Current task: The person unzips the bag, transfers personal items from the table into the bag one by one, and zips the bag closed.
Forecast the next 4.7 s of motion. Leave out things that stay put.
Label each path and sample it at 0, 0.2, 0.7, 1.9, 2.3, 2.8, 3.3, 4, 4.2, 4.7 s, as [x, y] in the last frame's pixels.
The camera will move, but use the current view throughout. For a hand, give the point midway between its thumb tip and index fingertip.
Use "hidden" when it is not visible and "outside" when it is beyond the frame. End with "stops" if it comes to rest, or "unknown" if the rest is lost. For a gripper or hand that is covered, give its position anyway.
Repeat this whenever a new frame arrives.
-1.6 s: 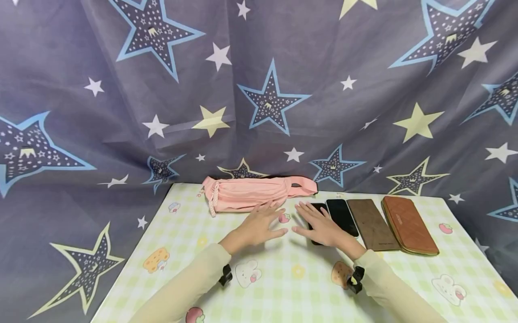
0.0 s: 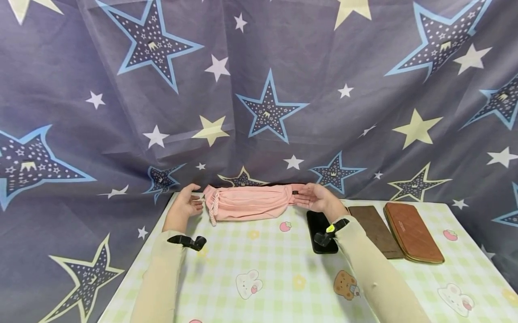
pink waist bag: [249, 203] [249, 203] [249, 202] [248, 203] [248, 203] [254, 195] [262, 202] [265, 207] stops
left hand: [192, 193] [193, 194] [196, 194] [203, 193] [205, 193] [208, 187] [214, 193] [218, 195] stops
right hand: [294, 190] [292, 190] [290, 193] [283, 189] [284, 188] [289, 181] [301, 186] [303, 195] stops

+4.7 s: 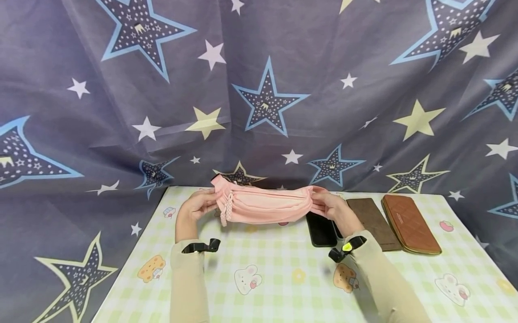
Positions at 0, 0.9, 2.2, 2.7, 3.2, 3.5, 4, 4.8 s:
left hand: [216, 192] [219, 189] [223, 191] [226, 190] [228, 190] [230, 192] stops
right hand: [302, 192] [302, 193] [304, 194] [312, 184] [258, 193] [252, 200] [247, 208] [251, 202]

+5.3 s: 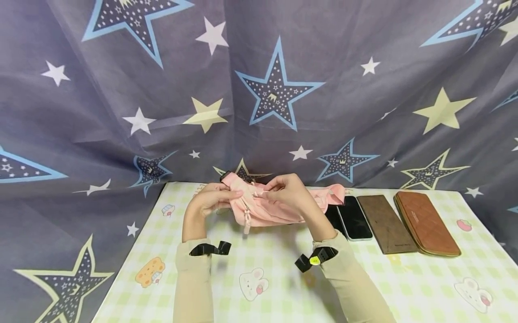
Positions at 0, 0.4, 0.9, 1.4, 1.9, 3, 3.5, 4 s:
pink waist bag: [277, 206] [274, 206] [272, 206] [270, 206] [269, 205] [267, 202] stops
left hand: [231, 194] [227, 194] [226, 193] [224, 193] [222, 193] [217, 188] stops
right hand: [258, 193] [256, 192] [255, 193] [261, 192] [270, 191] [302, 188] [308, 188] [316, 189]

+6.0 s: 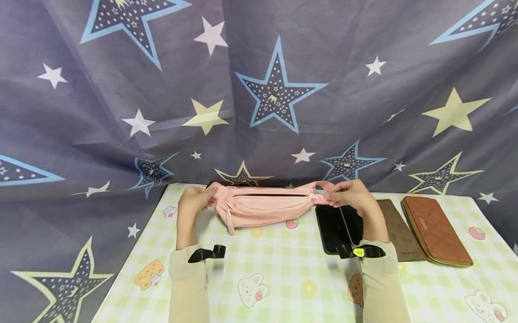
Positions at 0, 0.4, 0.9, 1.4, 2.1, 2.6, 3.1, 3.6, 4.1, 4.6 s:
pink waist bag: [264, 205] [263, 206] [265, 205] [265, 204] [260, 204] [261, 204] [266, 210] [264, 216] [266, 218] [267, 220]
left hand: [210, 193] [233, 202] [238, 209] [234, 204] [230, 194] [231, 192] [239, 189] [247, 188] [244, 183] [241, 188]
right hand: [319, 195] [319, 196] [314, 201] [309, 201] [300, 209] [272, 186] [260, 193] [257, 192] [269, 195] [279, 203]

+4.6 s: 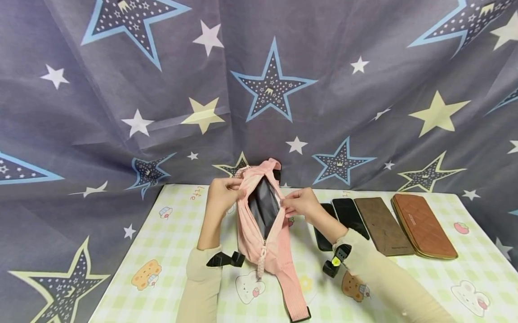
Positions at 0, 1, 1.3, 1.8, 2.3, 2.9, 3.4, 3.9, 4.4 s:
pink waist bag: [263, 218] [268, 220] [269, 221] stops
left hand: [238, 187] [250, 187] [252, 187] [253, 187] [256, 187] [261, 188] stops
right hand: [275, 201] [282, 205] [283, 206] [283, 206] [284, 205] [315, 183] [369, 157] [401, 187] unknown

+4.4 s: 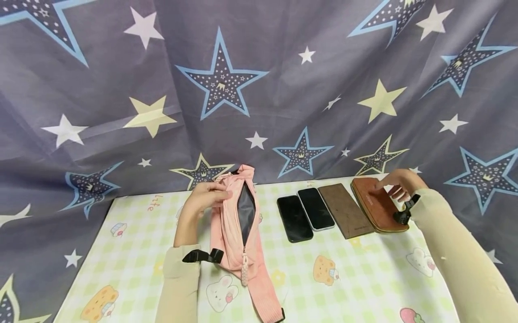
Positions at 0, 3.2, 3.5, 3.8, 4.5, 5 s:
tan quilted zip wallet: [378, 205] hidden [349, 195] [311, 198] [275, 216] [274, 221]

